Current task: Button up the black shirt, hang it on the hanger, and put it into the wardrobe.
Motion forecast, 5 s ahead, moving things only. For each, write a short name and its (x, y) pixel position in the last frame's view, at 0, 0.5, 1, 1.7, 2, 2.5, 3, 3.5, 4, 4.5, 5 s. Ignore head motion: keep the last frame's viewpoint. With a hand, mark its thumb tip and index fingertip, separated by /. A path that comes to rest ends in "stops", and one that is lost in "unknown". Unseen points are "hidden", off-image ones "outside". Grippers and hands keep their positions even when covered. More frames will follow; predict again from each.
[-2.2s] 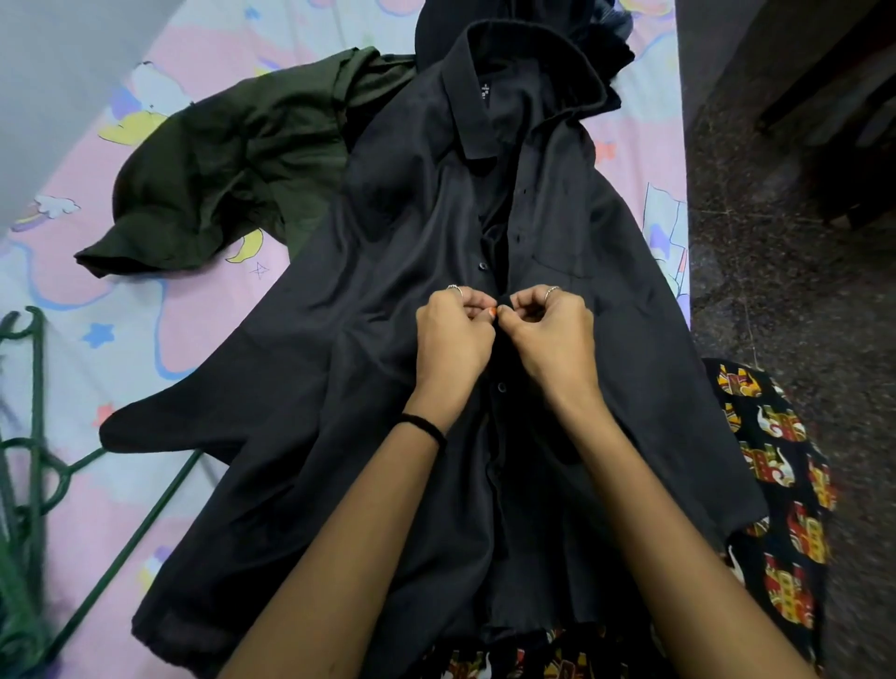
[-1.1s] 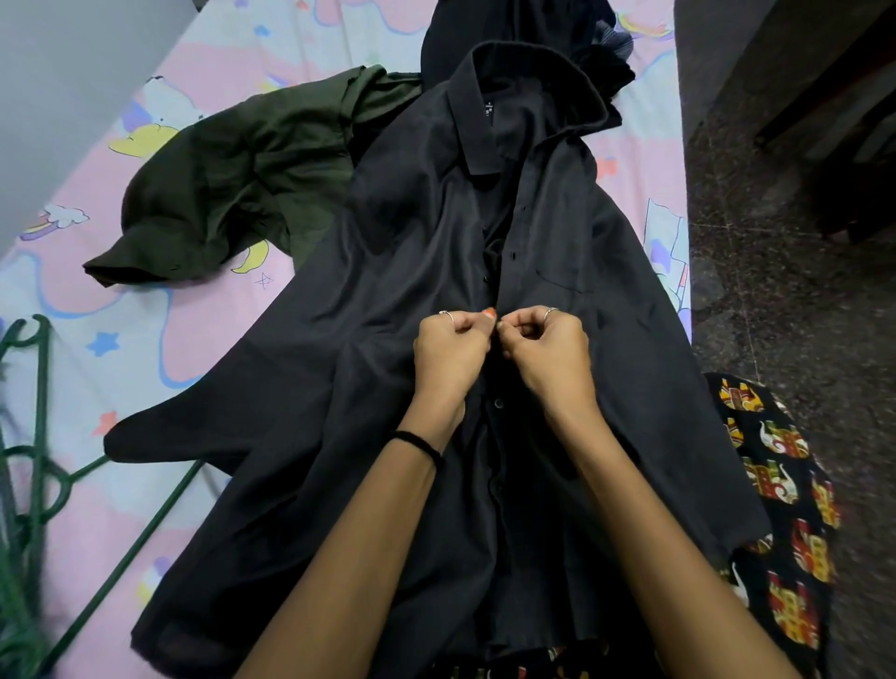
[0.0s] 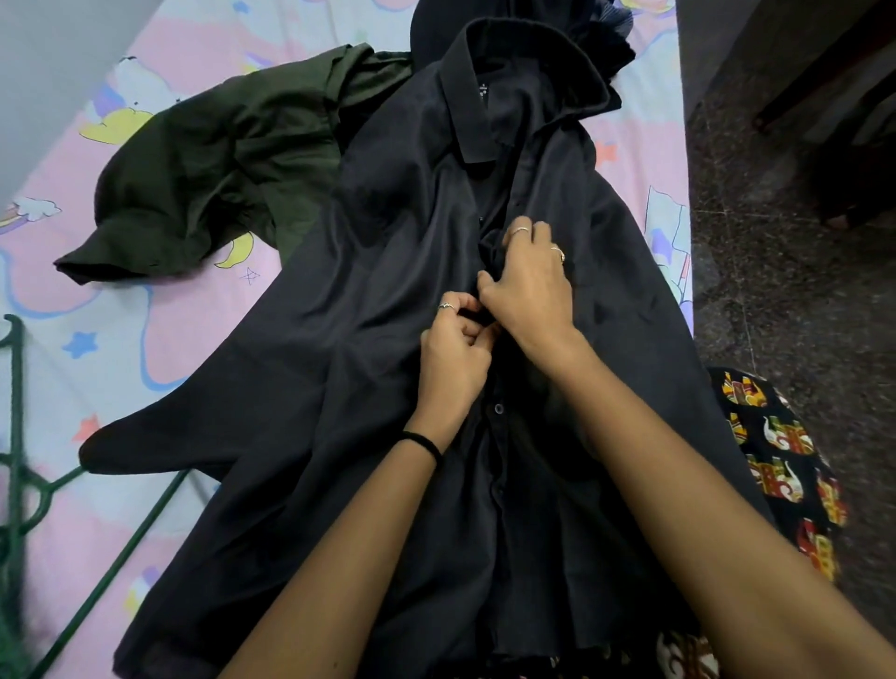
black button-up shirt: (466, 389) (477, 388) (477, 384) stops
left hand: (493, 324)/(481, 310) (480, 267)/(479, 262) (481, 281)/(477, 277) (473, 265)/(474, 262) (480, 263)/(488, 254) (483, 252)/(487, 241) (481, 250)/(487, 238) (485, 245)/(487, 244) (495, 251)/(486, 239) (517, 248)/(520, 245) (497, 221)/(484, 234)
right hand: (486, 270)/(512, 238) (521, 271)/(518, 264) (516, 261)/(514, 257) (501, 255)/(507, 258) (496, 252)/(502, 257) (501, 249)/(495, 254) (500, 249)/(496, 253) (503, 251)/(499, 256) (521, 201)/(533, 209) (543, 215)/(551, 205) (531, 233)/(541, 222)

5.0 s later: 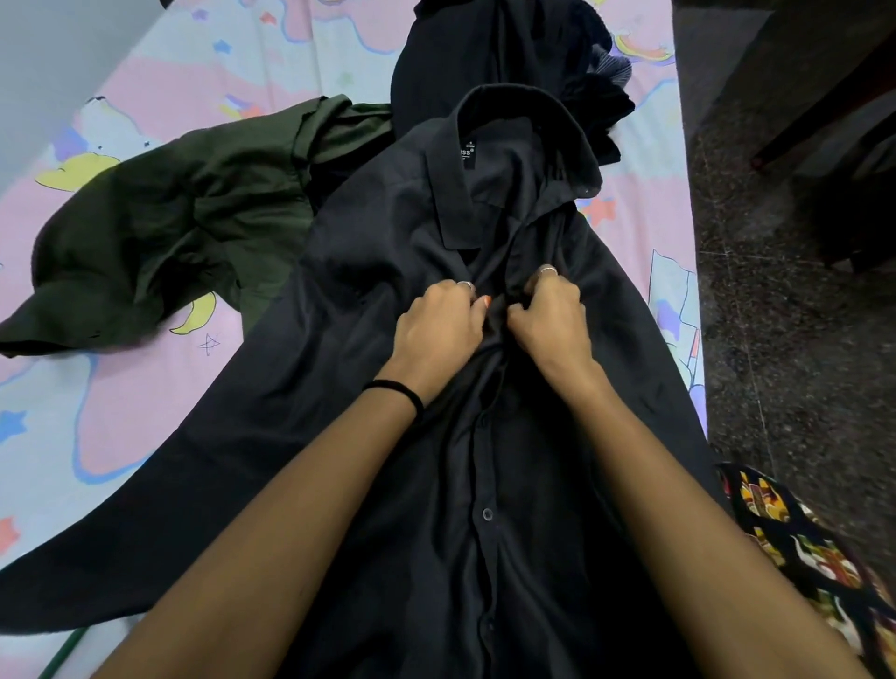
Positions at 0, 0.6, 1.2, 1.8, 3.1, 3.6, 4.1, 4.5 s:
left hand: (484, 292)/(470, 303) (465, 317)/(461, 305) (480, 263)/(488, 220) (476, 151)/(461, 146) (483, 259)/(489, 260) (486, 260)/(493, 252) (484, 259)/(488, 253) (489, 249)/(491, 254)
right hand: (522, 302)/(534, 289) (545, 307)/(555, 306) (543, 312)/(556, 314) (541, 310)/(560, 310) (508, 257)/(515, 262) (495, 262)/(503, 264) stops

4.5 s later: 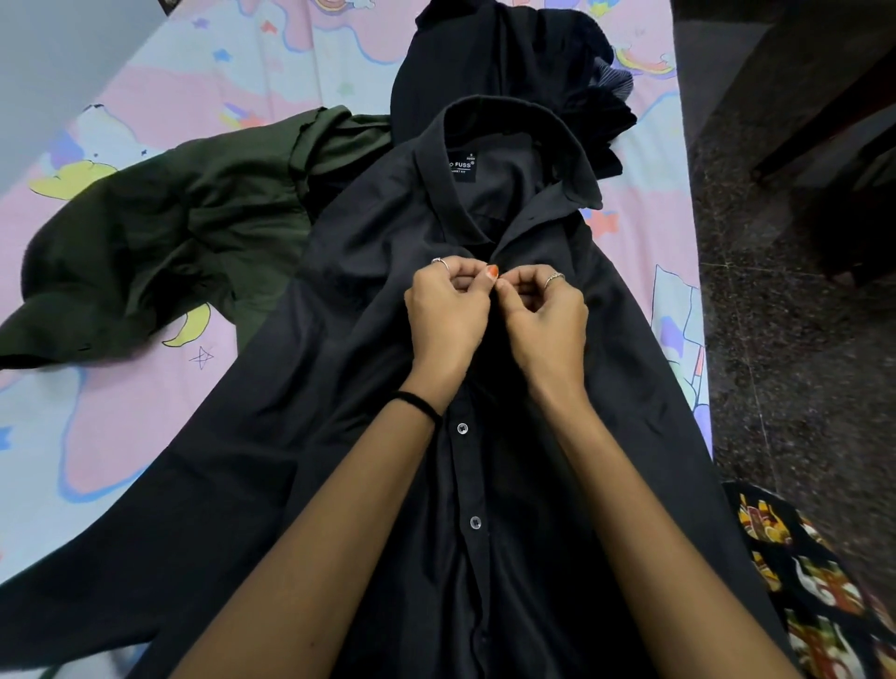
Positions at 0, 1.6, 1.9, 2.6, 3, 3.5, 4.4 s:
black button-up shirt: (462, 480) (432, 562) (404, 625) (404, 625) (404, 625) (404, 625) (424, 593)
green plastic hanger: outside outside outside outside (22, 621) (8, 513) (773, 329)
right hand: (501, 282)/(498, 286) outside outside outside (35, 541)/(45, 527) outside outside

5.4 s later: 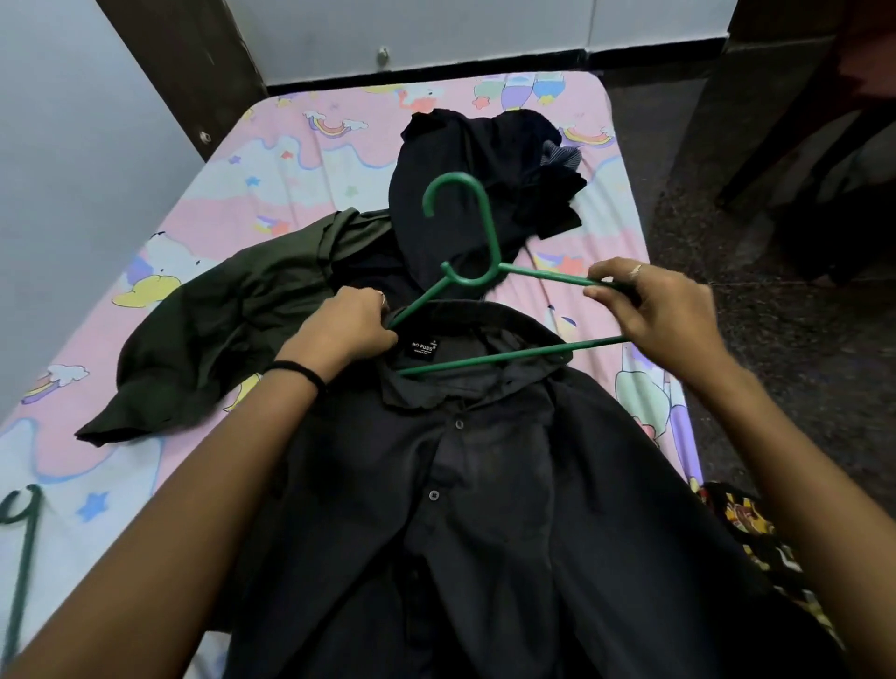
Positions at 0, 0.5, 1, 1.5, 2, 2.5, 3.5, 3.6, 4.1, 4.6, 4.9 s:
black button-up shirt: (441, 574) (431, 566) (432, 572) (434, 563) (436, 567) (442, 558) (453, 555) (451, 557) stops
green plastic hanger: (483, 311) (423, 323) (399, 326) (398, 321) (381, 331) (376, 325) (444, 336) (444, 337) (445, 335) (459, 325) (456, 332)
left hand: (394, 335)/(390, 320) (389, 292)/(368, 307) (359, 303)/(365, 297) (339, 310)/(371, 287) (451, 282)/(418, 270) (474, 303)/(520, 278) (498, 318)/(500, 313) (416, 320)/(429, 303) (307, 397)/(293, 409) (291, 380)/(274, 376) (411, 293)/(388, 288)
right hand: (586, 288)/(588, 274) (502, 305)/(504, 304) (521, 357)/(533, 373) (567, 320)/(561, 314) (563, 314)/(546, 306) (578, 304)/(545, 291) (544, 315)/(568, 277) (532, 305)/(551, 266) (480, 310)/(487, 305) (502, 304)/(518, 298) (617, 266)/(614, 282)

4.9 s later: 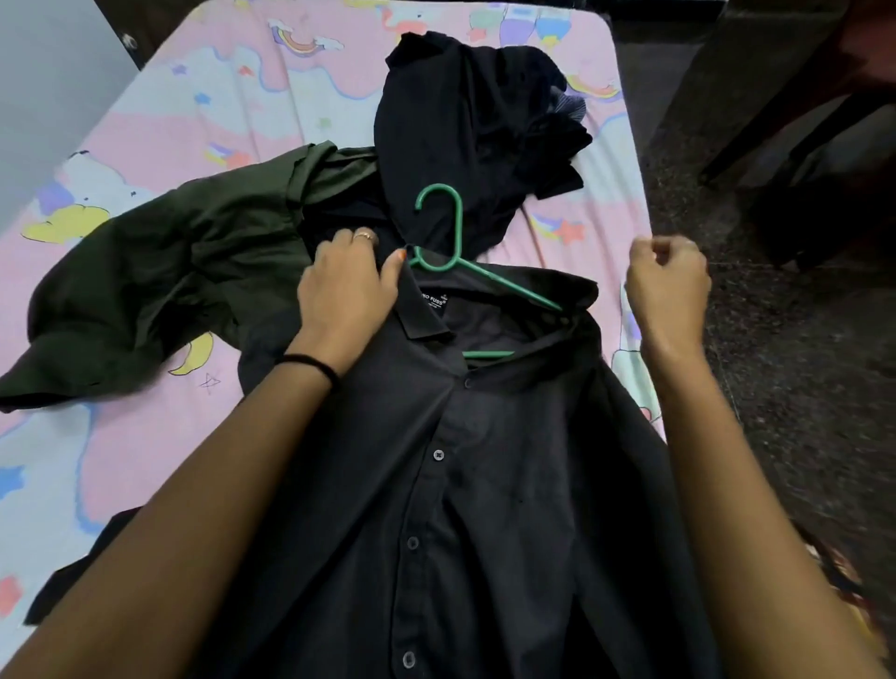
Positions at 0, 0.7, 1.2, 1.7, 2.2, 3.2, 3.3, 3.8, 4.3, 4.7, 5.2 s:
black button-up shirt: (427, 543) (432, 530) (437, 531) (447, 501) (435, 508) (434, 521) (436, 522) (436, 518) (430, 521) (430, 506) (473, 494)
green plastic hanger: (445, 297) (444, 293) (465, 276) (468, 270) (472, 274) (460, 281) (462, 280) (461, 278) (460, 279) (466, 257) outside
left hand: (400, 248)/(371, 241) (439, 232)/(466, 220) (514, 171)/(511, 189) (492, 167)/(486, 168) (462, 285)/(453, 271) (456, 280)/(442, 250) (456, 280)/(442, 248) (458, 283)/(449, 253) (415, 252)/(384, 242) (419, 245)/(390, 235) unknown
right hand: (637, 234)/(627, 253) (571, 257)/(571, 288) (514, 255)/(525, 285) (493, 305)/(507, 300) (518, 312)/(519, 309) (520, 357)/(527, 331) (550, 372)/(555, 335) (467, 366)/(498, 348) (542, 295)/(565, 267) (547, 255)/(548, 251) outside

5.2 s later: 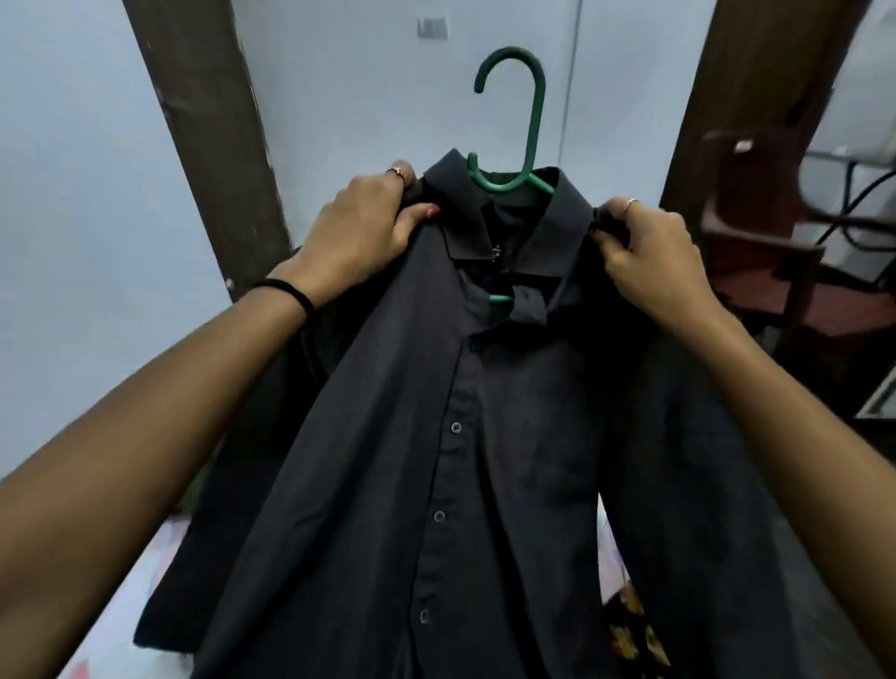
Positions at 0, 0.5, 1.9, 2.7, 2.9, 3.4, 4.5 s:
black button-up shirt: (448, 511) (519, 356) outside outside outside outside outside
green plastic hanger: (501, 224) outside outside outside outside outside outside
left hand: (434, 203)/(406, 200) outside outside outside outside outside outside
right hand: (595, 229)/(591, 215) outside outside unknown

